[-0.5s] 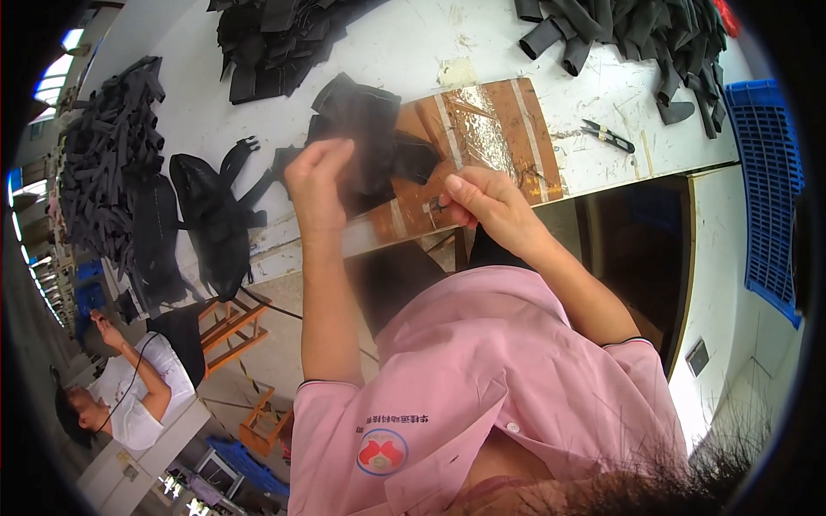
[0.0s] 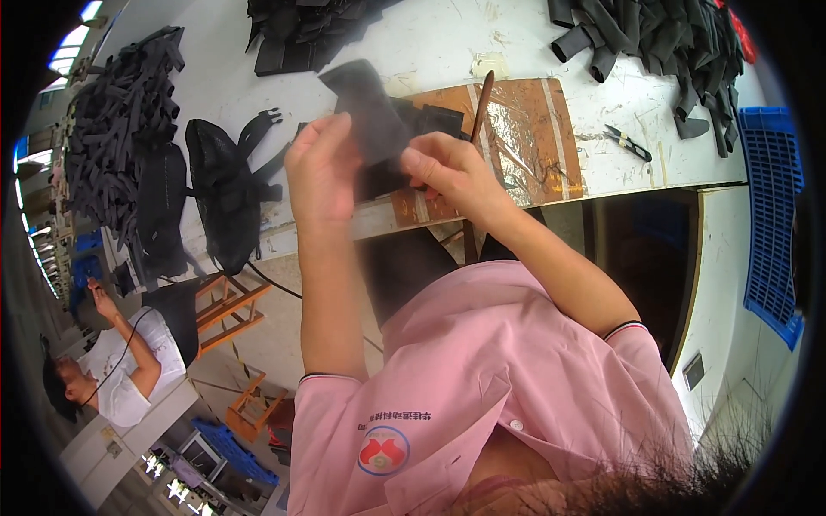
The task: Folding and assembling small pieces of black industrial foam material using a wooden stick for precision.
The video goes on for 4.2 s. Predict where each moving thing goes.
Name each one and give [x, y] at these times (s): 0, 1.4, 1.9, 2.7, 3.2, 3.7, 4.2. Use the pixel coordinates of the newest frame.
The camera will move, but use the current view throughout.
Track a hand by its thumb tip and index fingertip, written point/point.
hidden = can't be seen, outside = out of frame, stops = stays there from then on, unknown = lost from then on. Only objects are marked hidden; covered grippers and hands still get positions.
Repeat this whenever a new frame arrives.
black fabric sleeve piece: [368, 110] [418, 150] [431, 180] [450, 180] [429, 182] [433, 170] [425, 158]
left hand: [347, 116]/[347, 119] [420, 194]/[411, 196] [414, 197]/[405, 203] [424, 223]/[418, 208] [416, 220]/[412, 217] [415, 202]/[402, 193] [403, 183]/[386, 169]
right hand: [409, 153]/[408, 165] [451, 170]/[477, 176] [462, 181]/[457, 206] [440, 183]/[435, 197] [449, 204]/[470, 197] [446, 190]/[451, 186] [436, 187]/[442, 200]

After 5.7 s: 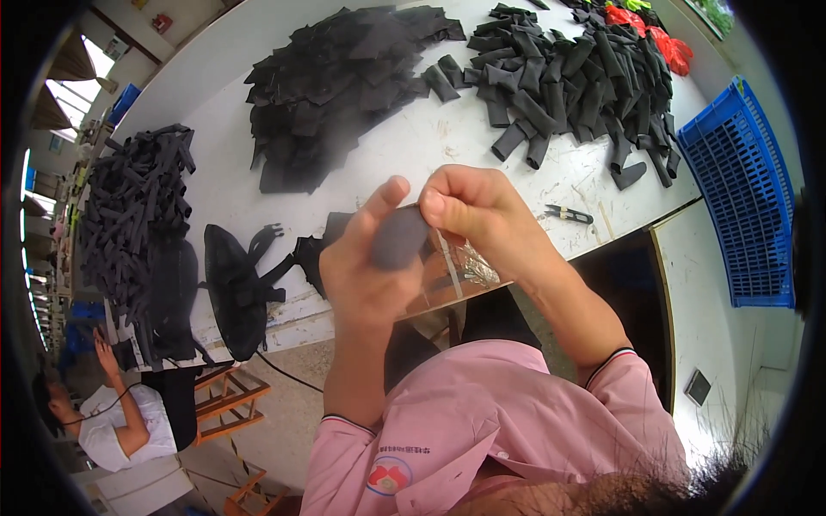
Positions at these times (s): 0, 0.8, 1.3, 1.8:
black fabric sleeve piece: [400, 236] [383, 224] [416, 229] [405, 230]
left hand: [382, 226]/[395, 200] [366, 229]/[378, 210] [403, 222]/[386, 198] [394, 239]/[393, 230]
right hand: [429, 207]/[434, 228] [402, 202]/[410, 225] [422, 213]/[426, 228] [421, 242]/[444, 231]

